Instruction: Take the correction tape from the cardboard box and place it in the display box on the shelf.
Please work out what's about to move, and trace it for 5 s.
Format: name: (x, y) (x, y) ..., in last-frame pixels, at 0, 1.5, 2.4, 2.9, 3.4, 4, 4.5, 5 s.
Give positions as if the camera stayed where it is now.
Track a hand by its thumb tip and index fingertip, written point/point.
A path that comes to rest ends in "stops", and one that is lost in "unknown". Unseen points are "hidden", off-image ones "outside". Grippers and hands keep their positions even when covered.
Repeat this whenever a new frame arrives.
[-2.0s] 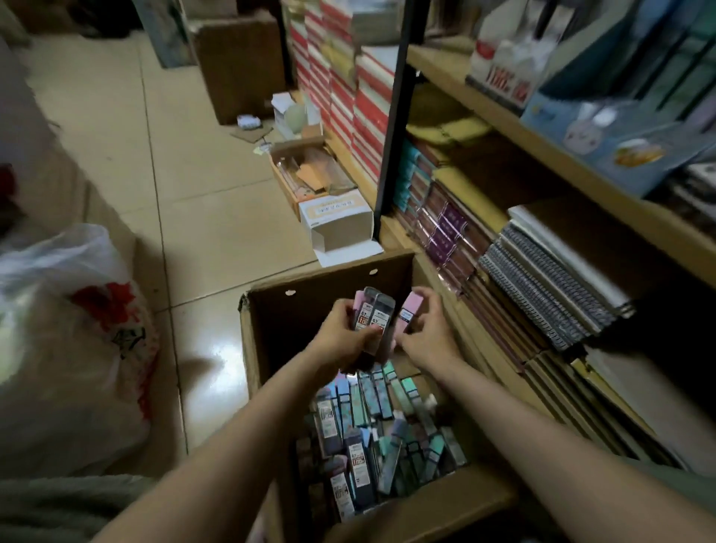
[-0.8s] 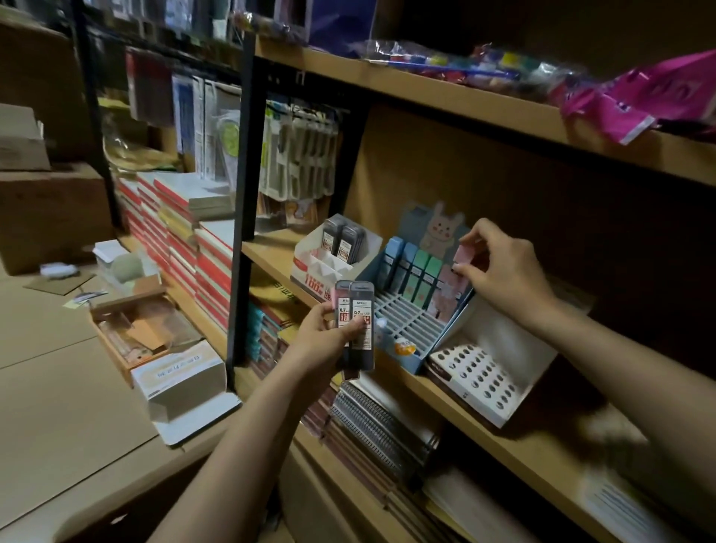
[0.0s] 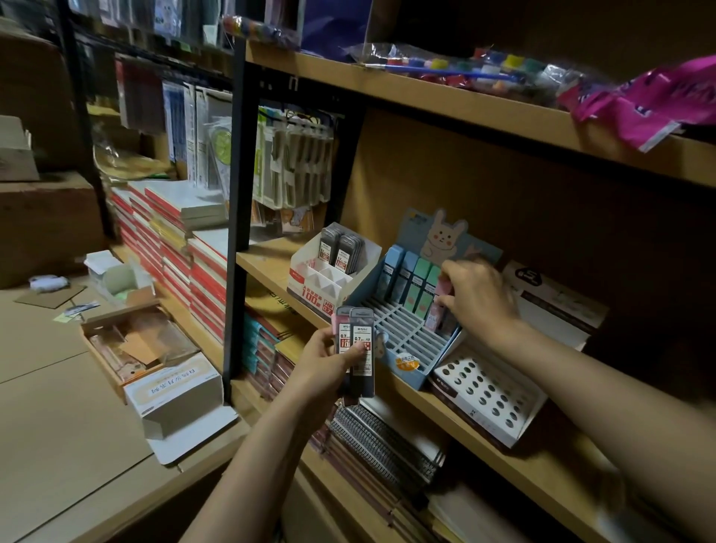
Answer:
pink slim stationery case: (335, 327) (349, 309) (330, 304) (297, 289) (330, 288) (323, 288) (341, 294) (470, 299)
pair of black labelled cases: (357, 350) (367, 334) (347, 307) (368, 239) (362, 255) stops
left hand: (361, 346)/(353, 329) (355, 314)/(371, 310) (351, 323)/(346, 303) (306, 291)/(311, 269) (334, 295)/(339, 279) (330, 295)/(330, 268) (352, 305)/(363, 301) (412, 371)/(414, 331)
right hand: (435, 300)/(442, 284) (375, 305)/(372, 292) (351, 288)/(345, 274) (374, 220)/(372, 207) (366, 249)/(365, 236) (364, 246)/(367, 236) (377, 279)/(373, 262) (481, 281)/(482, 263)

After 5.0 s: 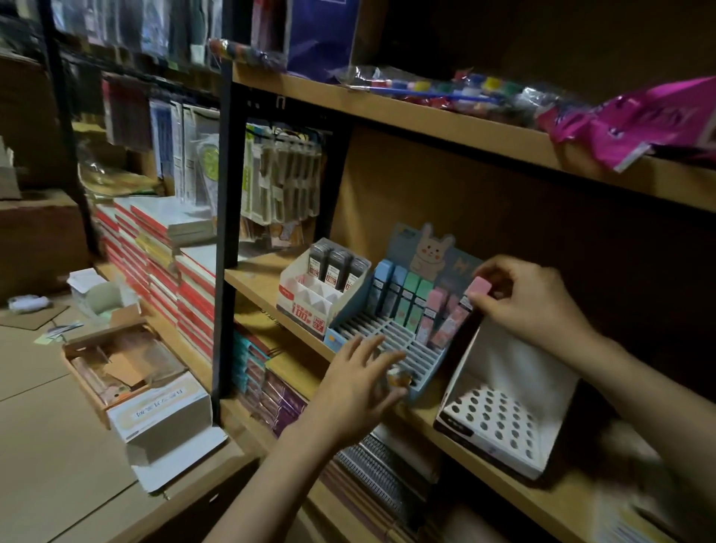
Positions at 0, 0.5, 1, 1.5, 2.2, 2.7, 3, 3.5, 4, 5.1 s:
pink slim stationery case: (460, 313) (445, 320) (443, 327) (447, 322) stops
left hand: (404, 388)/(405, 346) (399, 399)/(406, 360) (396, 399)/(406, 362) (400, 403)/(407, 359) (395, 434)/(404, 397) outside outside outside outside outside
right hand: (469, 295)/(470, 277) (447, 301)/(448, 290) (447, 303)/(452, 299) (461, 363)/(454, 351) (433, 444)/(429, 419) outside outside outside outside outside

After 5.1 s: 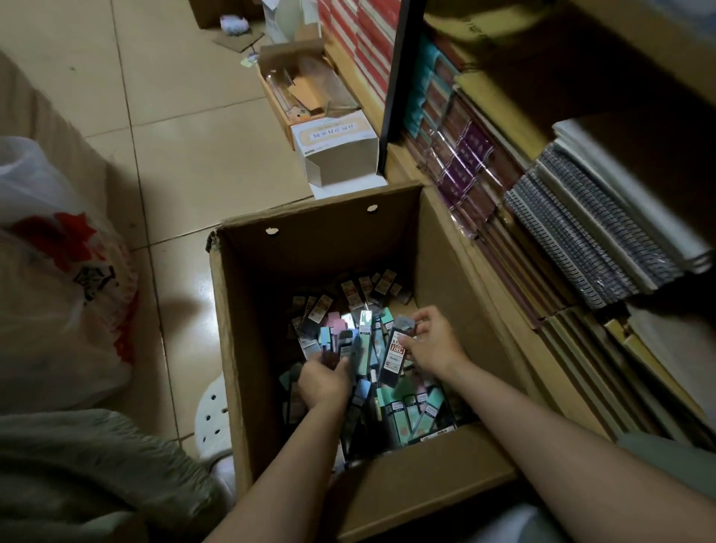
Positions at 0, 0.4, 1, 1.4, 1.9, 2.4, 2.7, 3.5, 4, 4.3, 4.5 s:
black case with white label: (396, 352) (507, 261) outside outside outside outside outside outside outside outside outside
black case with white label: (330, 360) (430, 249) outside outside outside outside hidden hidden hidden hidden outside
blue slim stationery case: (345, 349) (392, 221) outside outside outside outside outside outside outside outside outside
left hand: (344, 355)/(339, 356) (443, 247)/(434, 246) outside outside outside unknown
right hand: (399, 338)/(409, 324) (493, 227)/(507, 183) outside outside outside outside unknown

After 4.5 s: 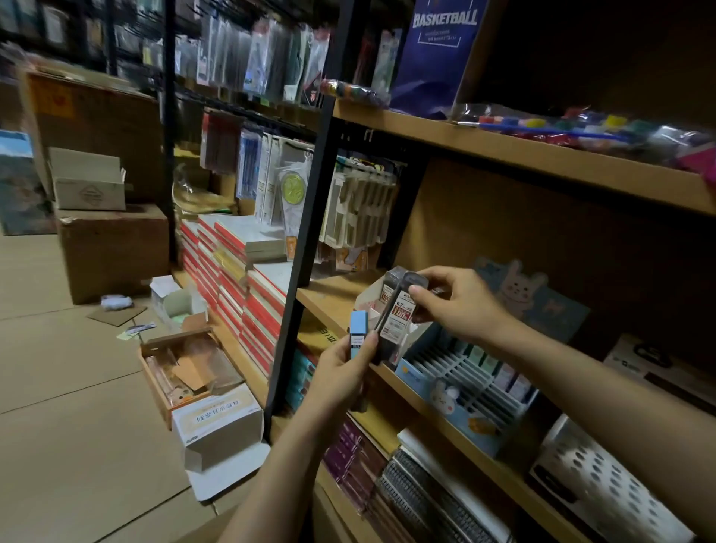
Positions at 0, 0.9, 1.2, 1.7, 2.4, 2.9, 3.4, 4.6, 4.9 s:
black case with white label: (401, 317) (428, 306) hidden hidden hidden hidden hidden hidden hidden
black case with white label: (387, 308) (369, 328) (389, 330) (438, 280) (429, 306) stops
blue slim stationery case: (357, 337) (337, 342) (353, 346) (376, 335) (374, 334) (487, 357) (489, 330) (472, 333) (472, 333)
left hand: (379, 331)/(387, 341) (358, 339)/(366, 340) (375, 342)/(380, 342) (382, 337)/(396, 337) (378, 339)/(387, 335) (463, 372)/(462, 361) (448, 418)/(454, 370) (403, 457)/(408, 440) outside
right hand: (411, 288)/(404, 283) (431, 292)/(437, 285) (407, 293)/(407, 285) (448, 262)/(445, 250) (437, 286)/(433, 276) (491, 342)/(496, 323) (489, 307)/(501, 301) (432, 449)/(430, 438) outside

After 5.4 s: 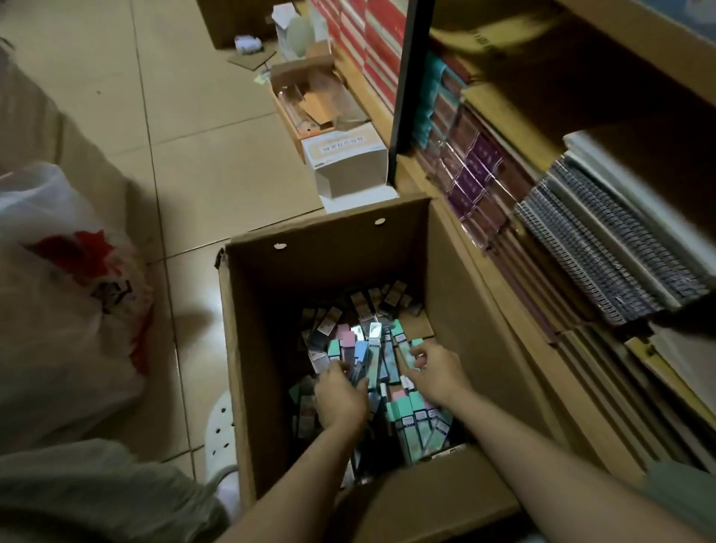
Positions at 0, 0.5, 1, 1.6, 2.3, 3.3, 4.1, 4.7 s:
blue slim stationery case: (359, 360) (338, 340) (360, 345) (339, 327) (347, 304) outside outside outside
mint green slim stationery case: (374, 353) (373, 348) (398, 359) (354, 333) (364, 312) outside outside outside
black case with white label: hidden hidden (392, 295) (394, 294) (387, 306) outside outside outside
left hand: (365, 378)/(353, 368) (343, 346)/(341, 351) (376, 351)/(368, 350) (354, 338)/(348, 326) (363, 316)/(359, 300) outside outside outside
right hand: (404, 367)/(411, 351) (370, 349)/(382, 334) (398, 357)/(405, 325) (381, 306)/(389, 296) (381, 334)/(411, 266) unknown

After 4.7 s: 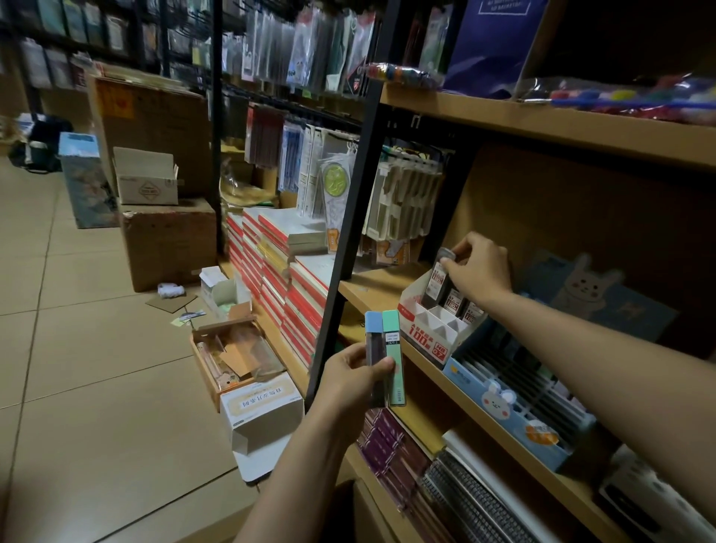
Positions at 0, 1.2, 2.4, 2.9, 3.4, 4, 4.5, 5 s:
blue slim stationery case: (375, 354) (469, 359) (507, 369) (516, 323) (511, 315) (510, 320) (510, 320) hidden
mint green slim stationery case: (394, 357) (600, 337) hidden (584, 366) (584, 366) (584, 366) (584, 366) hidden
left hand: (392, 359)/(390, 341) (468, 368)/(486, 378) (515, 390)/(501, 363) (492, 423)/(488, 368) (486, 415)/(488, 370) (479, 419)/(490, 370) (456, 448)/(464, 427) outside
right hand: (444, 258)/(451, 258) (587, 306)/(595, 283) (512, 355)/(515, 337) (527, 299)/(531, 293) (519, 292)/(524, 291) (511, 303)/(520, 275) (532, 393)/(518, 377) outside

